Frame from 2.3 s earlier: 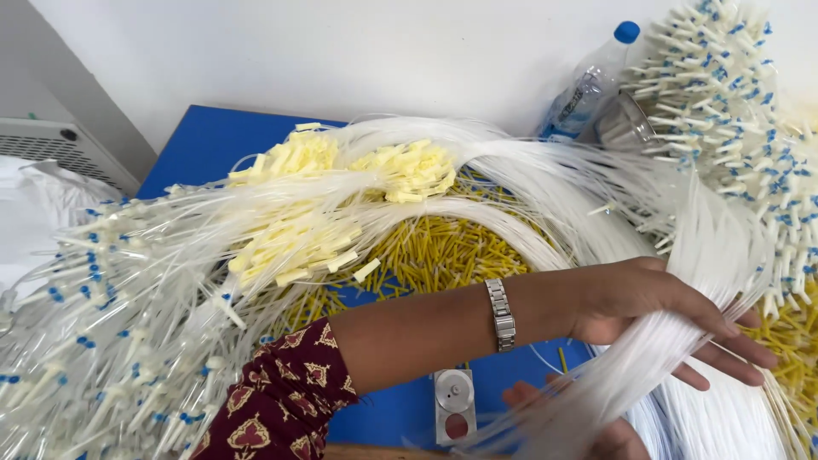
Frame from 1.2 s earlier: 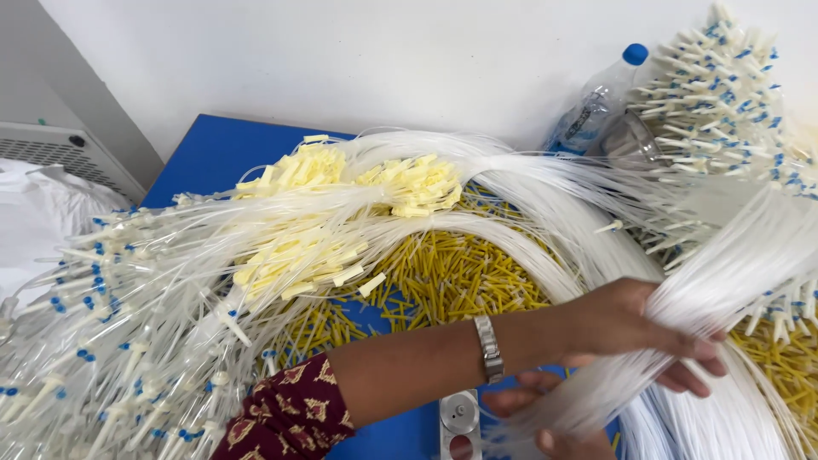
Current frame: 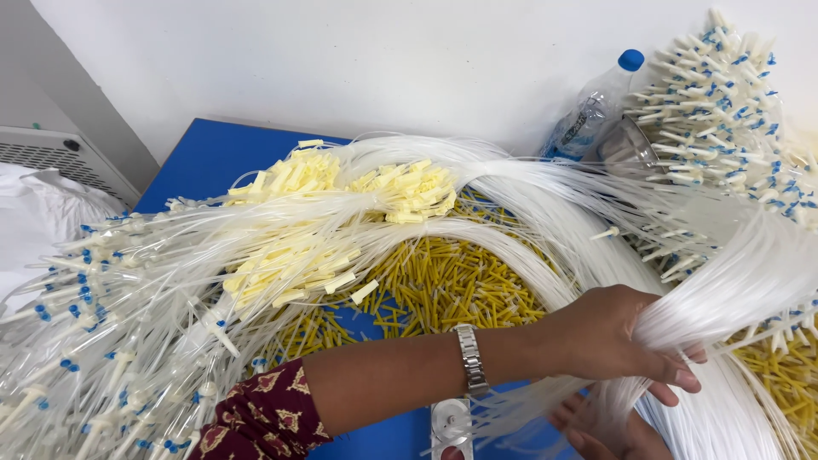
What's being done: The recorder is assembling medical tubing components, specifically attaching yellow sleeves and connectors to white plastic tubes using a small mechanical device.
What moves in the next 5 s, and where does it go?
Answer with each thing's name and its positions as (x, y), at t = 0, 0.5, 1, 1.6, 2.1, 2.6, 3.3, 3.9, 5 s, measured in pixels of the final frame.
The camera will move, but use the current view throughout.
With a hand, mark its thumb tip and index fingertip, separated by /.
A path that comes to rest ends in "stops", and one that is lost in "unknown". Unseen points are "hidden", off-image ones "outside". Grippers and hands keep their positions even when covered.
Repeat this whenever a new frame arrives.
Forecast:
bundle of white plastic tubes: (697, 313) (706, 308) (695, 355) (685, 397) (683, 457) (678, 456) outside (681, 459) outside
left hand: (685, 375)/(699, 335) (705, 364)/(703, 332) (525, 429)/(528, 393) outside/(537, 438) outside/(513, 450) (538, 431)/(548, 396) unknown
right hand: (571, 429)/(580, 385) (544, 412)/(564, 359) unknown

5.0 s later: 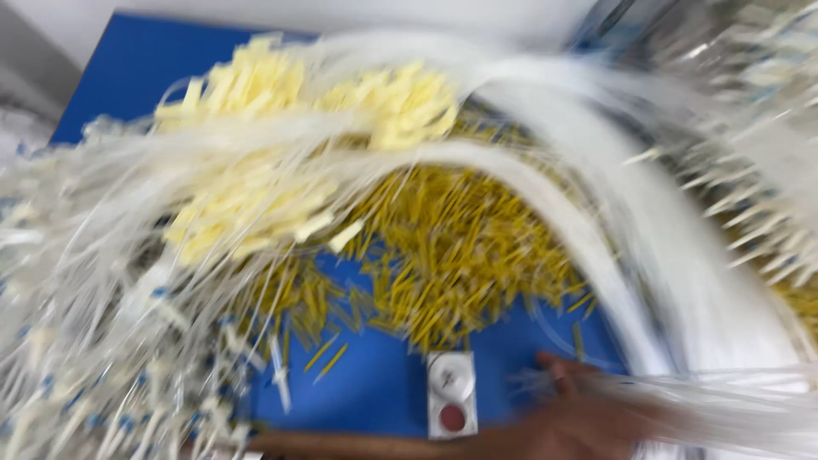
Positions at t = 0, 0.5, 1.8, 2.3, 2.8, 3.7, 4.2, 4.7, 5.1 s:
bundle of white plastic tubes: (709, 409) (663, 430) (666, 431) (663, 422) (664, 429) (683, 430) (701, 440) outside outside
left hand: (567, 449)/(572, 392) (565, 373)/(569, 344) (533, 418)/(516, 389) (549, 442)/(546, 420) (542, 434)/(552, 413) (542, 439)/(546, 432) (524, 402)/(524, 372) outside (552, 455)/outside
right hand: (602, 445)/(598, 429) (589, 383)/(585, 377) (640, 403)/(618, 398) (656, 392)/(632, 380) (644, 406)/(631, 399) (638, 399)/(639, 397) (552, 404)/(556, 396) unknown

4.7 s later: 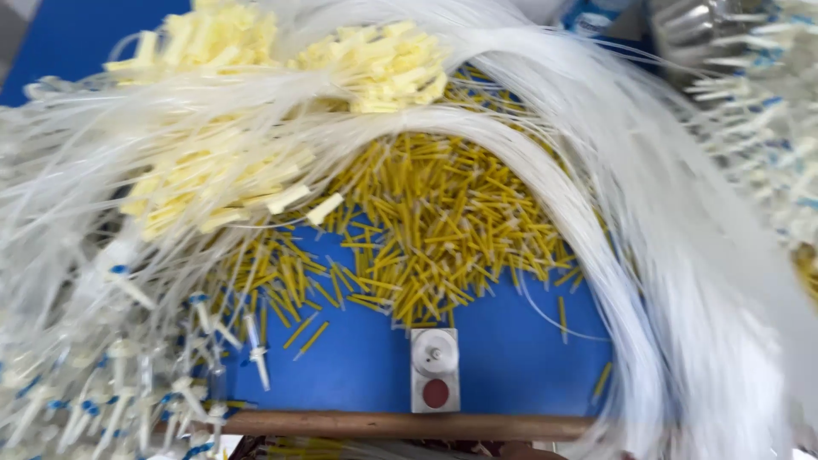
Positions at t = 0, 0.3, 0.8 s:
bundle of white plastic tubes: (694, 443) outside outside
left hand: (542, 439)/(544, 450) (527, 429)/outside (519, 405)/(501, 391)

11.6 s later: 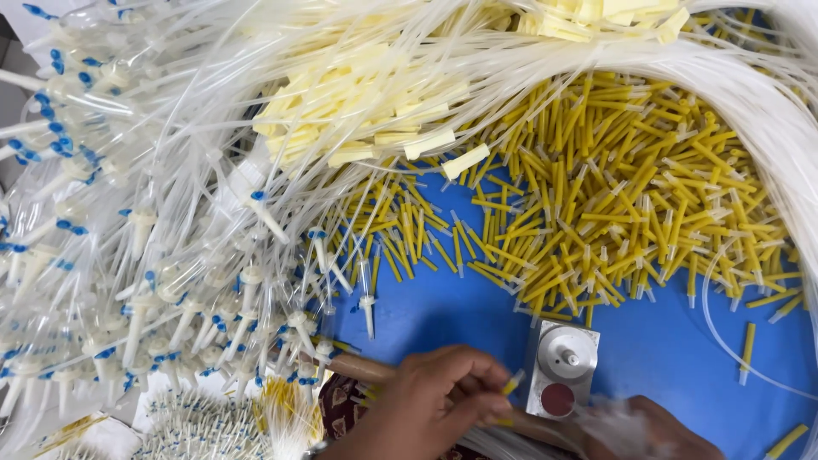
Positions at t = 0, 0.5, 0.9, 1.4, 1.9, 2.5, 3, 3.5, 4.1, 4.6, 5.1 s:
bundle of white plastic tubes: hidden hidden (651, 450) (691, 452) (652, 424) (615, 446) (607, 446) (631, 447) (657, 457) outside (685, 452)
yellow sleeve with clear connector: (510, 386) (558, 436) (535, 410) (515, 389) (502, 373) (508, 372) hidden hidden hidden hidden hidden
yellow sleeve with clear connector: hidden hidden hidden hidden hidden (480, 311) (529, 392) (517, 380) hidden hidden hidden
yellow sleeve with clear connector: hidden hidden hidden hidden hidden (470, 287) (451, 305) (433, 310) (399, 322) stops
left hand: (500, 408)/(498, 386) (535, 436)/(545, 426) (541, 432)/(553, 418) (493, 429)/(500, 417) (473, 280)/(486, 262) (463, 327)/(483, 307) (526, 404)/(531, 384) (464, 375)/(460, 363) (527, 447)/(543, 438) (532, 444)/(544, 445) (550, 436)/(555, 421)

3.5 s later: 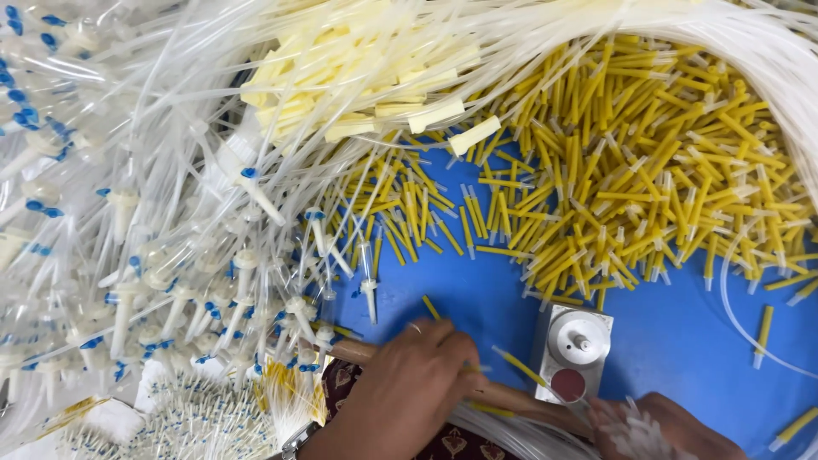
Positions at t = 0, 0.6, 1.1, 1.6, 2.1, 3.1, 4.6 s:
bundle of white plastic tubes: (635, 432) (662, 442) (685, 451) (696, 444) (702, 443) (664, 433) (675, 451)
yellow sleeve with clear connector: (433, 310) (396, 326) (396, 326) (396, 326) (396, 326) (538, 338) (587, 306)
left hand: (468, 376)/(464, 364) (537, 454)/(553, 443) (542, 451)/(554, 450) (560, 440)/(565, 423) (445, 411)/(483, 392) (516, 395)/(537, 379) (558, 431)/(572, 419)
right hand: (599, 431)/(597, 425) (678, 435)/(669, 434) (624, 448)/(630, 456) (593, 449)/(567, 436) (584, 416)/(587, 401) (603, 432)/(609, 416) (590, 442)/(568, 437)

